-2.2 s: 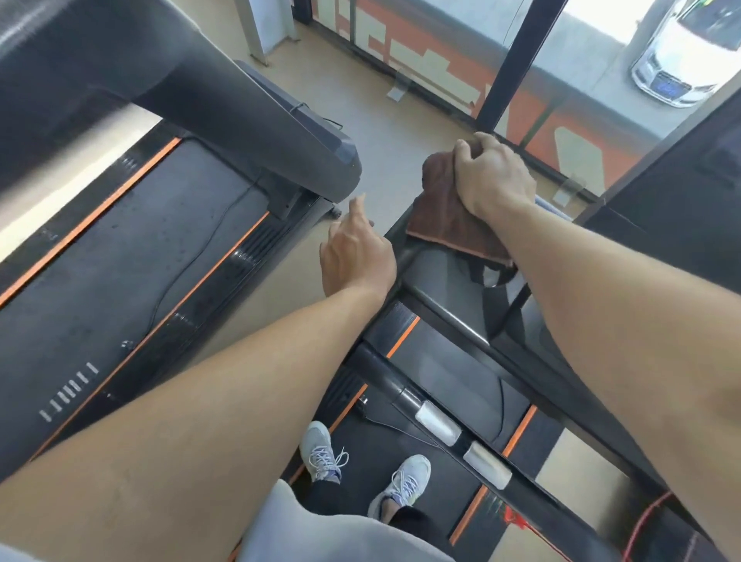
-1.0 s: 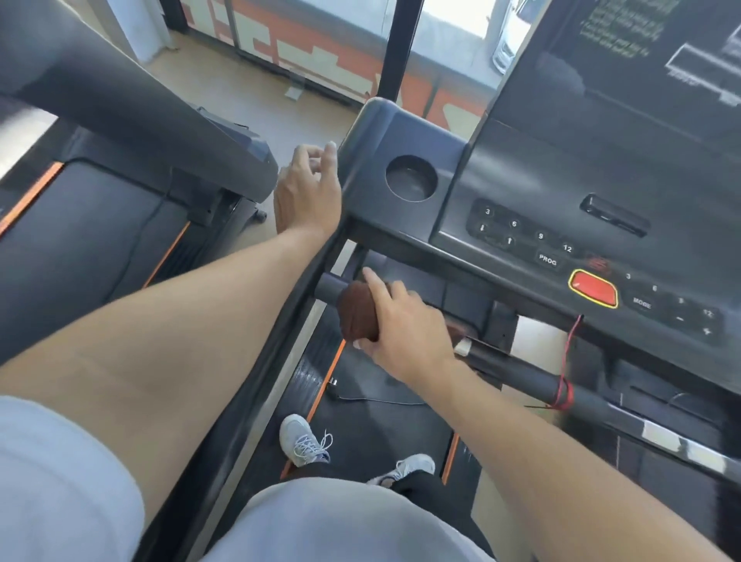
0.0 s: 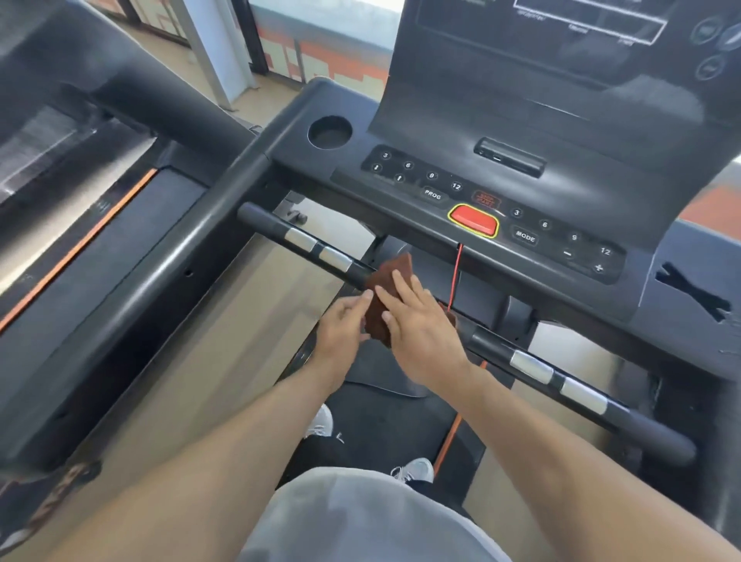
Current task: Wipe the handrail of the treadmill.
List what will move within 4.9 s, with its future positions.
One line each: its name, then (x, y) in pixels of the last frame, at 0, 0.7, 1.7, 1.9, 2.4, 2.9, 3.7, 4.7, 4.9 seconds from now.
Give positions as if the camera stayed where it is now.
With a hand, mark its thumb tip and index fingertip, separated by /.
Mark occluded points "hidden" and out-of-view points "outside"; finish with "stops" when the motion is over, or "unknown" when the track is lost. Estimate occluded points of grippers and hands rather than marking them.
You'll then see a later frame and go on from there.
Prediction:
brown cleaning cloth: (394, 297) (305, 324) (384, 353) (505, 400) (556, 387) (505, 356) (505, 367) (559, 386) (538, 391)
left hand: (372, 292)/(373, 308) (297, 288)/(311, 282) (354, 329)/(348, 318) (470, 327)/(460, 315) (434, 303)/(438, 299) (435, 285)/(460, 258) (444, 292)/(461, 268) stops
right hand: (389, 311)/(377, 290) (297, 342)/(319, 332) (451, 332)/(434, 313) (593, 326)/(584, 302) (484, 389)/(504, 327) (425, 338)/(452, 313) (477, 364)/(485, 333) (542, 353)/(553, 354) (521, 341)/(519, 354)

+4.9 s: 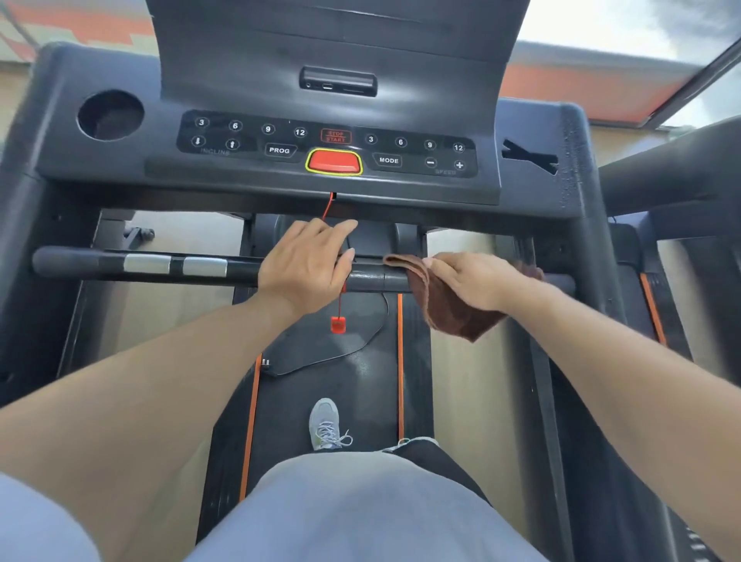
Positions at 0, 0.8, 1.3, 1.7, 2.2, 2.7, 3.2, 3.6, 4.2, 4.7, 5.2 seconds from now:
brown cleaning cloth: (457, 297) (500, 287) (421, 279) (505, 284) (529, 303) (600, 461) outside outside outside (622, 466) (602, 298)
left hand: (346, 250)/(346, 223) (341, 249)/(344, 235) (328, 237)/(337, 215) (342, 240)/(348, 242) (510, 259)/(483, 296) (664, 415)/(658, 404) outside outside (605, 500)/(610, 497) (636, 440)/(622, 437) (673, 313)/(626, 261)
right hand: (427, 261)/(430, 272) (502, 258)/(509, 273) (357, 254)/(365, 269) (516, 259)/(520, 266) (546, 311)/(544, 302) (629, 476)/(631, 505) outside outside outside/(691, 518) (600, 459)/(655, 417) (605, 271)/(595, 259)

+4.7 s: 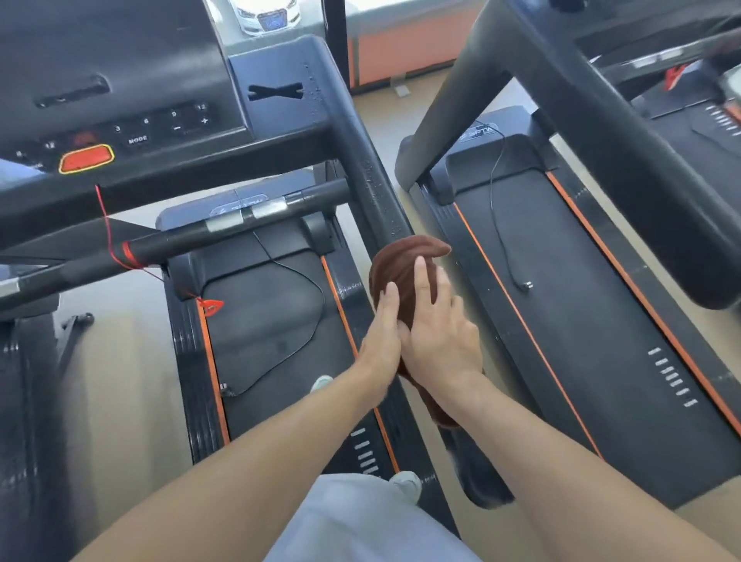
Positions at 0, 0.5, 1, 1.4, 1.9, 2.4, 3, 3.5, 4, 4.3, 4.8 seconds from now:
brown cleaning cloth: (411, 313) (363, 184) (310, 100) (311, 98) (324, 127) (317, 127) (311, 103) (325, 99) (351, 153) (382, 238) (444, 382)
left hand: (394, 282)/(416, 291) (392, 167)/(368, 145) (316, 40)/(307, 33) (315, 9)/(303, 31) (343, 105)/(320, 84) (304, 115)/(295, 94) (305, 44)/(291, 40) (314, 27)/(308, 38) (359, 130)/(346, 102) (377, 222)/(358, 191) (431, 380)/(410, 351)
right hand: (393, 315)/(425, 261) (361, 161)/(365, 157) (308, 69)/(335, 42) (302, 45)/(307, 42) (330, 123)/(355, 94) (308, 131)/(314, 104) (304, 58)/(315, 34) (317, 42)/(324, 48) (354, 148)/(358, 148) (382, 243)/(402, 214) (445, 409)/(462, 340)

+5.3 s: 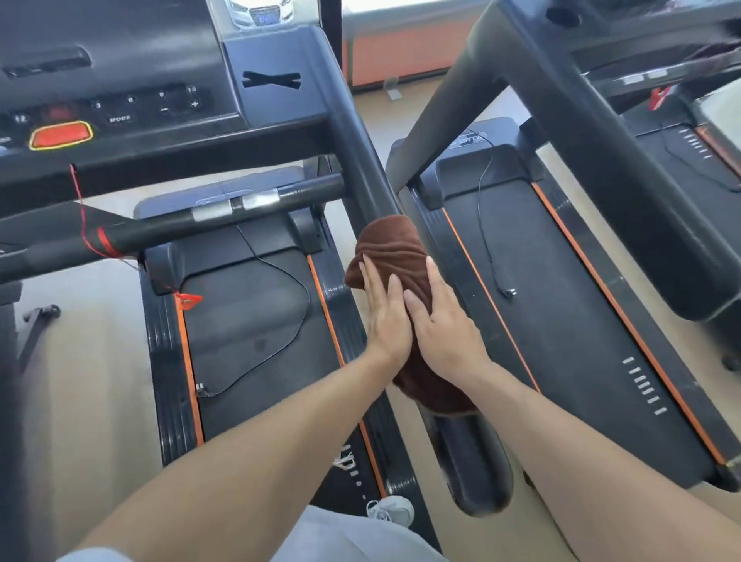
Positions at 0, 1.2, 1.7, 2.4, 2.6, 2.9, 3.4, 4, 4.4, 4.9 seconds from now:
brown cleaning cloth: (408, 311) (438, 343) (482, 473) (664, 560) (685, 515) (723, 427) outside outside (673, 220) (599, 138)
left hand: (390, 275)/(364, 255) (450, 314)/(456, 315) (500, 490)/(443, 457) (655, 524)/(675, 522) (693, 503)/(708, 488) (705, 416)/(711, 377) outside (694, 187)/(648, 138) (658, 181)/(621, 150) (591, 117)/(558, 83)
right hand: (411, 288)/(427, 252) (455, 331)/(445, 357) (518, 507)/(500, 477) (694, 529)/(684, 509) (716, 479)/(673, 477) outside/(731, 395) outside outside (689, 147)/(673, 128) (632, 72)/(623, 57)

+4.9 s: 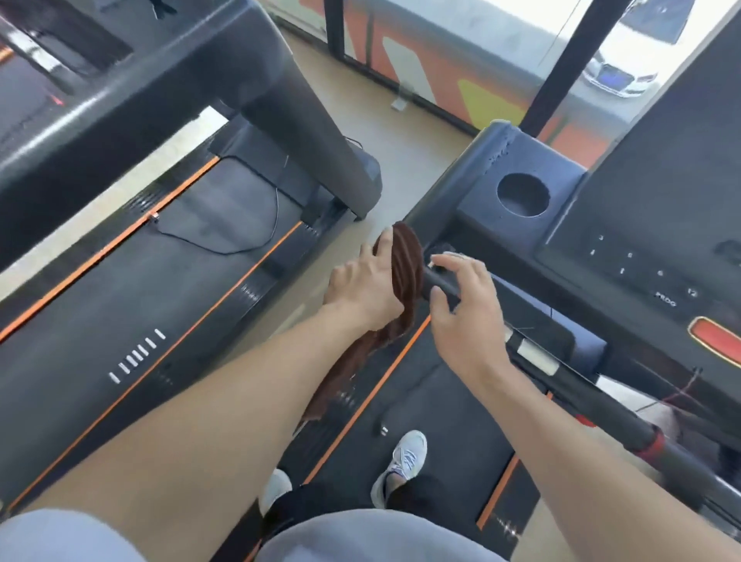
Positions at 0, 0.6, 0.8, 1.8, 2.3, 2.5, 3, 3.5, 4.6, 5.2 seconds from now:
brown cleaning cloth: (370, 322) (295, 408) (238, 473) (238, 471) (401, 280) (434, 249) (479, 197) (478, 207) (482, 220) (480, 222)
left hand: (396, 297)/(383, 223) (322, 383)/(303, 334) (262, 442)/(257, 376) (301, 432)/(255, 367) (445, 226)/(411, 197) (488, 187)/(460, 155) (546, 134)/(530, 120) (552, 235)/(550, 223) (446, 159)/(421, 165) (460, 153)/(427, 164)
right hand: (442, 291)/(432, 257) (324, 378)/(310, 340) (266, 443)/(257, 399) (332, 451)/(323, 416) (509, 264)/(514, 230) (548, 220)/(555, 186) (568, 265)/(572, 231) (503, 308)/(514, 269) (489, 188)/(502, 205) (510, 200)/(512, 227)

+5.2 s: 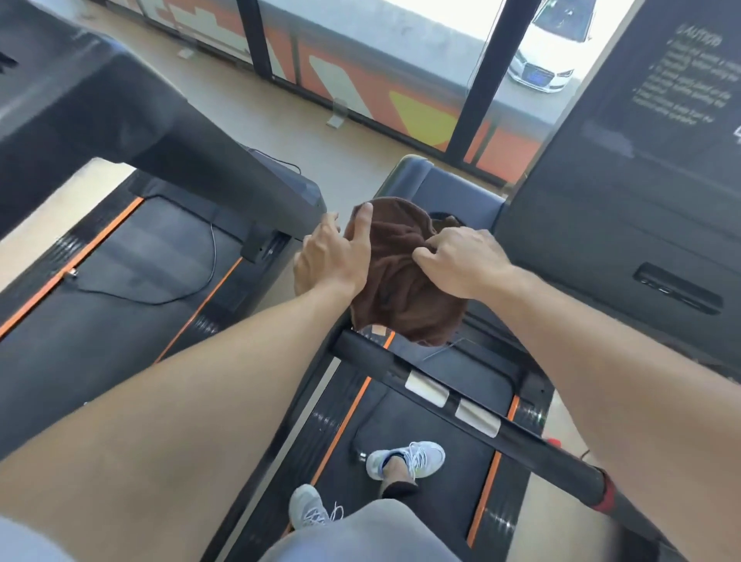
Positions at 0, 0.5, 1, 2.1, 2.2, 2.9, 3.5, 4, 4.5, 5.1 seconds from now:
brown cleaning cloth: (399, 272) (409, 275) (412, 276) (419, 241) (422, 238) (395, 290) (343, 397) (318, 436) (332, 483) (386, 406)
left hand: (364, 204)/(338, 211) (366, 202)/(336, 213) (367, 200)/(337, 219) (417, 144)/(394, 123) (416, 142)/(393, 118) (351, 270)/(340, 247) (298, 372)/(317, 375) (258, 370)/(285, 377) (310, 328)/(305, 338) (326, 305)/(299, 282)
right hand: (426, 248)/(434, 274) (430, 258)/(422, 264) (419, 261)/(421, 252) (437, 164)/(436, 171) (438, 161)/(437, 173) (379, 261)/(368, 251) (387, 407)/(363, 412) (326, 523)/(340, 495) (374, 495)/(383, 481) (349, 407)/(381, 327)

